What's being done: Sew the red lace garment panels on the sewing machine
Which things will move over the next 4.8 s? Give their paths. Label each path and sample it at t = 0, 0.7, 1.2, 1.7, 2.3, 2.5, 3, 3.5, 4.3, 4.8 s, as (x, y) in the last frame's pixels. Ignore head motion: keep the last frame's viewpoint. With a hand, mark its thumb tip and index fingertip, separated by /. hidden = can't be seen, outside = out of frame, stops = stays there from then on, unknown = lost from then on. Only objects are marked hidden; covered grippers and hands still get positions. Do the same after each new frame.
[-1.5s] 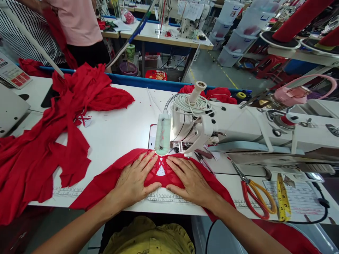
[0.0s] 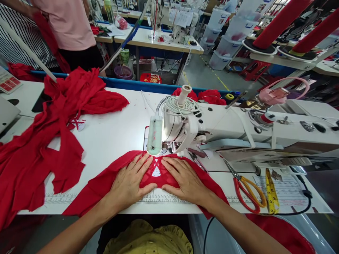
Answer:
red lace garment panel: (156, 180) (156, 180) (156, 180) (156, 180) (156, 180) (156, 181) (155, 181) (155, 193) (77, 244) (100, 247)
left hand: (154, 182)/(152, 157) (154, 182)/(152, 157) (154, 181)/(152, 157) (153, 181)/(152, 157) (154, 182)/(152, 158) (151, 173)/(151, 159) (153, 160)/(152, 156) (155, 168)/(152, 173) (98, 191)/(104, 190) (115, 207)/(118, 206)
right hand: (163, 186)/(161, 161) (163, 186)/(161, 161) (163, 186)/(160, 161) (163, 186)/(161, 161) (162, 185)/(160, 162) (164, 178)/(161, 164) (164, 159)/(160, 156) (165, 167)/(159, 167) (97, 205)/(100, 202) unknown

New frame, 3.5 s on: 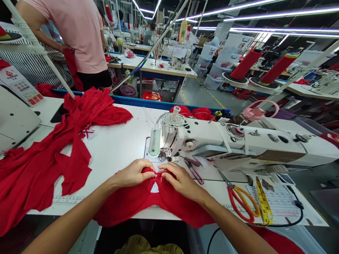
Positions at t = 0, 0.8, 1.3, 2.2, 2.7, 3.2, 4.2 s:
red lace garment panel: (155, 195) (91, 226) (108, 233) (83, 189) (123, 162) (127, 158) (126, 152)
left hand: (155, 172)/(152, 177) (109, 184)/(112, 187) (122, 198)/(123, 200) (105, 145)/(110, 147) (143, 182)/(146, 183) (141, 174)/(149, 172) (142, 172)/(150, 169)
right hand: (164, 172)/(159, 172) (111, 191)/(111, 192) unknown

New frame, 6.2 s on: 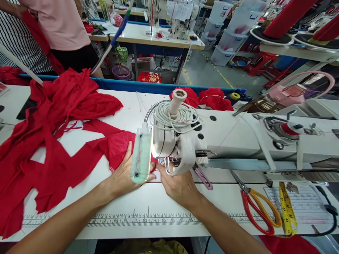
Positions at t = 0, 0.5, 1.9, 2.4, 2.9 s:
red lace garment panel: (120, 148) (118, 147) (118, 144) (118, 143) (119, 138)
right hand: (164, 170)/(157, 165) (162, 166)/(158, 163) (165, 167)/(158, 164) (167, 168)/(167, 174) (173, 168)/(171, 173)

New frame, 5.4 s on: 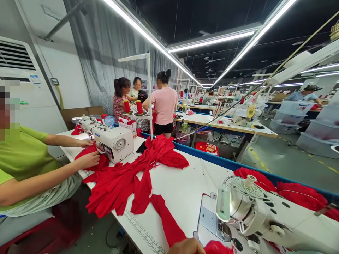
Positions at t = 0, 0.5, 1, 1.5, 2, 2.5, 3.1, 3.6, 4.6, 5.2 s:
red lace garment panel: hidden (207, 253) outside outside outside outside outside outside outside outside

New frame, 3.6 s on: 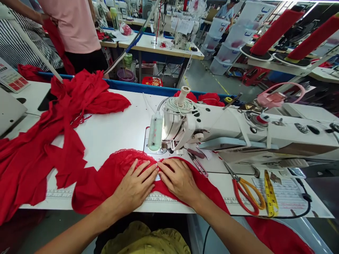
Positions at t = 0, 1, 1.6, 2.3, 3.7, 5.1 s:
red lace garment panel: (157, 185) (157, 187) (158, 186) (155, 190) (152, 192) (153, 184)
left hand: (153, 182)/(159, 171) (149, 181)/(154, 180) (145, 182)/(149, 187) (155, 167)/(155, 173) (153, 172)/(157, 161) (150, 173)/(152, 177)
right hand: (161, 171)/(157, 164) (167, 178)/(162, 179) (168, 185)/(161, 187) (166, 165)/(162, 168) (203, 167)/(198, 165) (164, 184)/(154, 177)

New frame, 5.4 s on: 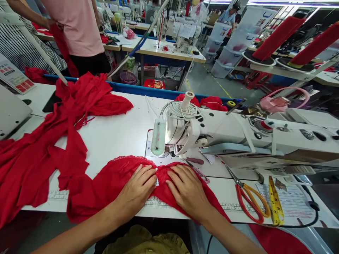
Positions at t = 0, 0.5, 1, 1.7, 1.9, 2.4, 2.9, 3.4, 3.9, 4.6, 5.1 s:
red lace garment panel: (159, 188) (159, 187) (157, 188) (157, 189) (156, 189) (156, 189) (157, 189) (157, 185) (158, 182) stops
left hand: (155, 184)/(159, 178) (152, 182)/(158, 177) (153, 182)/(159, 171) (152, 182)/(158, 173) (151, 181)/(158, 173) (152, 182)/(159, 173) (152, 184)/(154, 167) (152, 181)/(155, 164) (153, 178)/(156, 160) (154, 179)/(156, 159) (152, 163)/(155, 154)
right hand: (170, 180)/(166, 172) (169, 174)/(165, 167) (160, 180)/(159, 168) (162, 178)/(157, 165) (161, 178)/(157, 165) (161, 179)/(161, 167) (159, 187)/(161, 168) (160, 186)/(162, 166) (162, 185)/(163, 162) (162, 184)/(163, 162) (173, 162)/(171, 156)

